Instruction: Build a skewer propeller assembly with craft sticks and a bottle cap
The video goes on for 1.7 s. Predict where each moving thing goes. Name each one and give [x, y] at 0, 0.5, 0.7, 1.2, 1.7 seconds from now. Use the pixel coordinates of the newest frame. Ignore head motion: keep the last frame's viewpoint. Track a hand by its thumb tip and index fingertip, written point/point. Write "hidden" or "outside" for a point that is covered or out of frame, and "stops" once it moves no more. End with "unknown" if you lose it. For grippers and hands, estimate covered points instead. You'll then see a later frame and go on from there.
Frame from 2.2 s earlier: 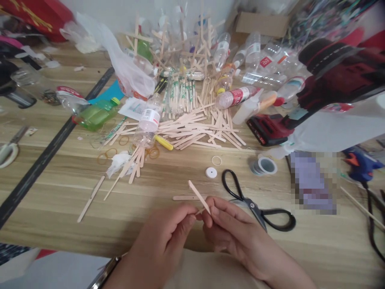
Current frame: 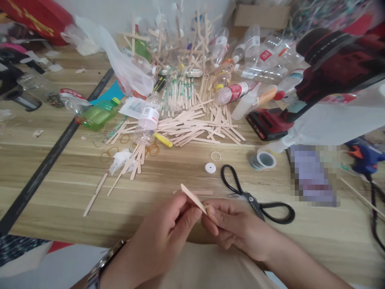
wooden craft stick on a skewer: [196, 201] [193, 205] [193, 204] [191, 200] [193, 194]
glue bottle with yellow label: [278, 146] [278, 146] [278, 146] [278, 146] [324, 136]
left hand: [201, 206]/[204, 224] [208, 203]/[199, 227] [197, 196]/[191, 218] [193, 192]/[187, 213] [194, 187]/[190, 205]
right hand: [206, 207]/[216, 231] [206, 208]/[207, 233] [223, 198]/[220, 191] [275, 151]/[279, 148] [335, 133]/[331, 124]

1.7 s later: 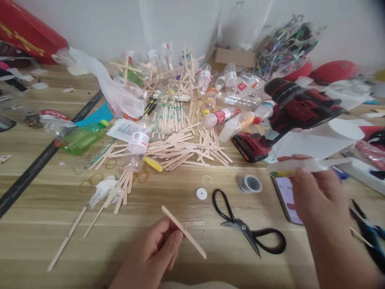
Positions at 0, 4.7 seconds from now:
wooden craft stick on a skewer: [184, 232] [179, 254]
left hand: [184, 225]/[181, 246] [176, 258]/[176, 282]

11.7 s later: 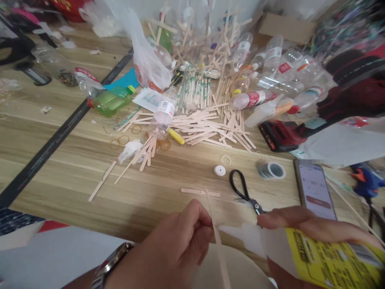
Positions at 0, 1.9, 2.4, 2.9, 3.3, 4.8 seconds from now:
wooden craft stick on a skewer: [217, 233] [217, 232] [213, 238] [218, 231] [210, 231] [208, 242]
glue bottle with yellow label: [307, 257] hidden [309, 257] [313, 256] stops
left hand: [211, 226]/[206, 241] [208, 224]/[206, 240] [212, 224]/[205, 243] [214, 220]/[205, 249] [209, 227]/[201, 252] [211, 230]/[201, 252]

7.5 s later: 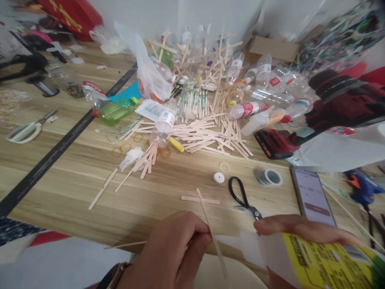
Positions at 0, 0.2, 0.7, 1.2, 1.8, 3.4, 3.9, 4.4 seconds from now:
wooden craft stick on a skewer: [212, 233] [211, 233] [212, 234] [212, 235] [207, 238] [210, 239] [211, 243] [213, 245]
glue bottle with yellow label: [303, 258] [302, 258] [303, 258] [304, 261] [305, 263] [308, 273] [308, 268] [319, 280]
left hand: [203, 232]/[208, 250] [201, 233]/[206, 254] [201, 234]/[208, 252] [202, 235]/[207, 256] [202, 235]/[200, 268] [201, 239]/[203, 263] [197, 237]/[198, 265] [197, 241]/[199, 267]
right hand: [322, 270]/[296, 234] [329, 263]/[299, 234] [318, 282]/[298, 237] unknown

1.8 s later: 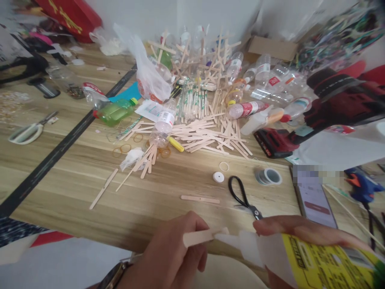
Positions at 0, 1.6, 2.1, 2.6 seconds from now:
wooden craft stick on a skewer: [206, 236] [209, 237] [210, 240] [212, 243]
glue bottle with yellow label: [302, 258] [303, 267] [303, 263] [314, 273]
right hand: [321, 285]/[305, 233] outside/[294, 240] [303, 282]/[292, 238] [301, 263]/[308, 238]

